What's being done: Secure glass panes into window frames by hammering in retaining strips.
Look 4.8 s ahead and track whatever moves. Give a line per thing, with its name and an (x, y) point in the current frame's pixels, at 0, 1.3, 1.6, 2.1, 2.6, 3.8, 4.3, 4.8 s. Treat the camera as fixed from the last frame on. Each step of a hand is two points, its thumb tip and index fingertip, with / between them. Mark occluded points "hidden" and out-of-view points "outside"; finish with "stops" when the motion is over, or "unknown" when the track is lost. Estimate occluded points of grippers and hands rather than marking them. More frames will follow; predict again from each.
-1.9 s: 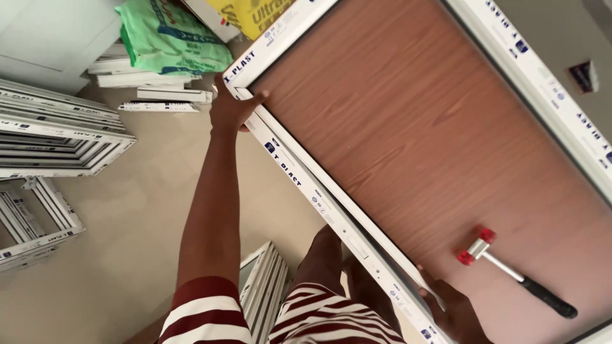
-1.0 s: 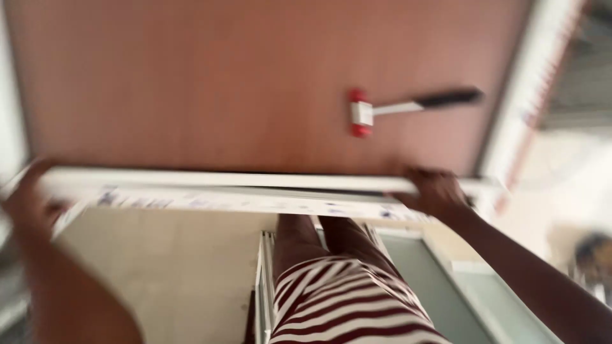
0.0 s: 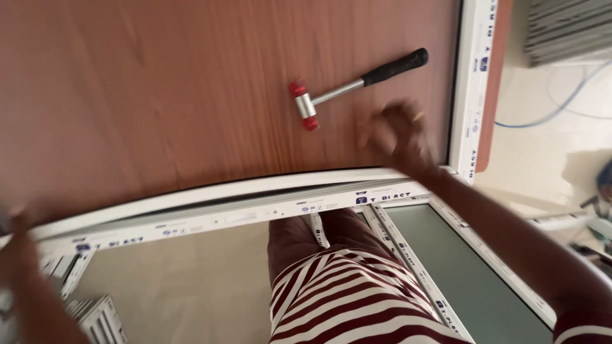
red-tipped mallet with black handle: (354, 86) (488, 186) (486, 185) (452, 184) (393, 201) (472, 176) (415, 202) (357, 190)
long white retaining strip: (239, 188) (247, 196) (245, 199) (243, 200) (236, 197) (225, 204) stops
left hand: (28, 225)/(12, 245) (278, 225)/(284, 194) (277, 227)/(283, 195) (275, 227)/(283, 197) (275, 226)/(278, 197) (239, 238)/(237, 213) stops
right hand: (367, 144)/(373, 120) (518, 222)/(512, 199) (518, 220)/(512, 198) (479, 230)/(479, 203) (422, 238)/(406, 208) (494, 229)/(490, 197) (445, 230)/(439, 209) (385, 243)/(373, 213)

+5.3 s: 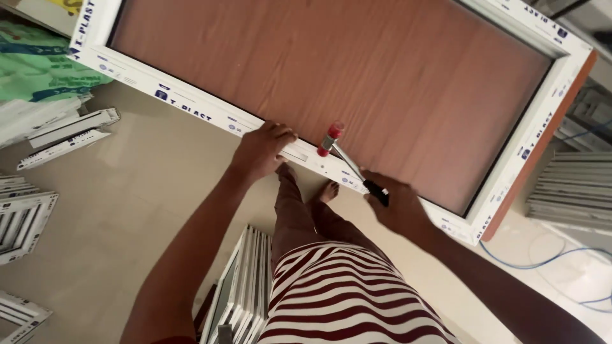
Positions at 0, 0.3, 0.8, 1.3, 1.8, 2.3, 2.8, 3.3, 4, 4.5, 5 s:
red-tipped mallet with black handle: (352, 166) (320, 148) (284, 117) (237, 80) (182, 80) (126, 40) (43, 13) (44, 11) (73, 16) (219, 30) (397, 125)
left hand: (282, 158)/(293, 135) (263, 151)/(244, 116) (238, 131)/(167, 102) (234, 125)/(158, 98) (225, 119)/(146, 99) (222, 124)/(153, 95) (207, 119)/(143, 95) (205, 117)/(150, 100) (213, 123)/(151, 99) (121, 49)/(52, 30) (175, 66)/(130, 41)
right hand: (365, 198)/(364, 169) (340, 173)/(341, 148) (300, 151)/(297, 123) (253, 111)/(250, 78) (207, 107)/(196, 79) (151, 70)/(141, 45) (89, 42)/(53, 9) (90, 32)/(56, 10) (118, 39)/(92, 21) (224, 63)/(221, 39) (386, 136)/(388, 131)

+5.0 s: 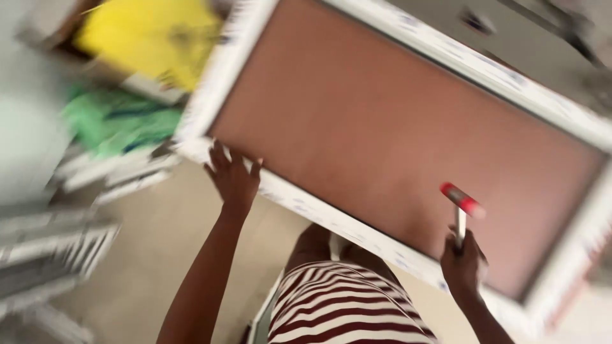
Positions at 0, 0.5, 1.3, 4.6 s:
red-tipped mallet with black handle: (460, 225) (532, 313) outside (350, 297)
white window frame with frosted glass: (397, 143) (397, 143) (397, 143) (415, 193)
left hand: (262, 160)/(230, 140) (464, 288)/(470, 238) (463, 289)/(465, 238) (481, 71)/(480, 38)
right hand: (449, 235)/(450, 228) (530, 334)/(555, 318) outside (350, 266)/(340, 275)

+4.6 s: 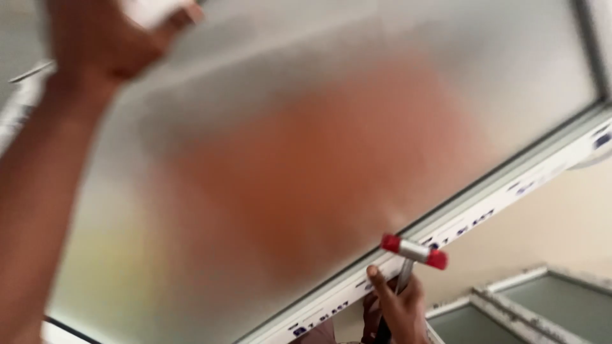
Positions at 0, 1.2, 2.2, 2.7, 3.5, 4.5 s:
red-tipped mallet with black handle: (404, 277) (396, 255) (264, 110) (263, 119) stops
white window frame with frosted glass: (316, 153) (276, 166) (253, 187) stops
long white retaining strip: hidden (149, 42) (129, 64) stops
long white retaining strip: hidden hidden hidden hidden outside (330, 278)
left hand: (111, 16)/outside (192, 9)/outside unknown
right hand: (370, 270)/(375, 278) (374, 263)/(379, 249) (232, 139)/(215, 124) unknown

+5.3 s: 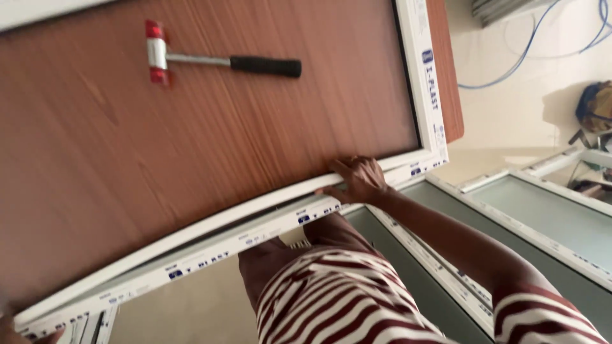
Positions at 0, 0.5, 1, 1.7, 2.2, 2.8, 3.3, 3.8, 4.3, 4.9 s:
red-tipped mallet with black handle: (220, 61) (220, 61) (212, 67) (451, 101) (475, 145) (430, 167) (381, 174) (331, 208) (275, 216) (215, 246)
long white retaining strip: (229, 216) (232, 219) (228, 219) (243, 205) (242, 210) (233, 208) stops
left hand: outside/(5, 254) outside/(22, 311) (278, 252)/(263, 218) (281, 225)/(286, 191) (285, 223)/(290, 195) (284, 222)/(289, 196) (286, 224)/(289, 200) (239, 250)/(221, 231) (214, 265)/(195, 250) (161, 281)/(95, 305)
right hand: (318, 193)/(333, 167) (317, 197)/(330, 168) (241, 81)/(236, 57) (473, 129)/(476, 107) (495, 169)/(488, 148) (456, 186)/(446, 164) (408, 207)/(397, 185) (359, 219)/(344, 200) (313, 236)/(296, 215) (252, 252)/(230, 238)

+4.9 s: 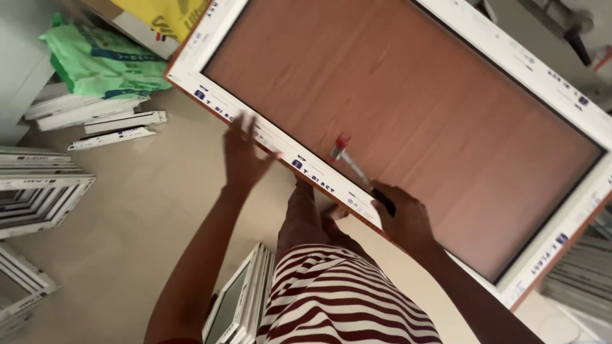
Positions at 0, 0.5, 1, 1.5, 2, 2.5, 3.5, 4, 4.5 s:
red-tipped mallet with black handle: (361, 175) (340, 129) (266, 117) (229, 86) (188, 47) (207, 68) (278, 36) (238, 10) outside
white window frame with frosted glass: (397, 110) (397, 110) (397, 110) (397, 110) (397, 110) (397, 110) (396, 120) (389, 111) (393, 128)
long white retaining strip: (507, 69) (507, 69) (507, 69) (507, 69) (507, 69) (507, 69) outside outside (445, 59)
long white retaining strip: (330, 171) (330, 171) (330, 171) (330, 171) (330, 171) (330, 171) (340, 175) (319, 155) (346, 212)
left hand: (285, 155)/(260, 121) (267, 152)/(227, 115) (264, 147)/(216, 109) (260, 147)/(217, 110) (258, 144)/(217, 109) (252, 141)/(219, 110) (213, 35)/(198, 18) (218, 1)/outside (216, 0)/outside
right hand: (374, 203)/(374, 182) (343, 168)/(344, 144) (285, 138)/(285, 115) (245, 111)/(241, 88) (214, 76)/(202, 49) (239, 93)/(225, 75) (266, 41)/(271, 38) (227, 0)/(229, 10) outside

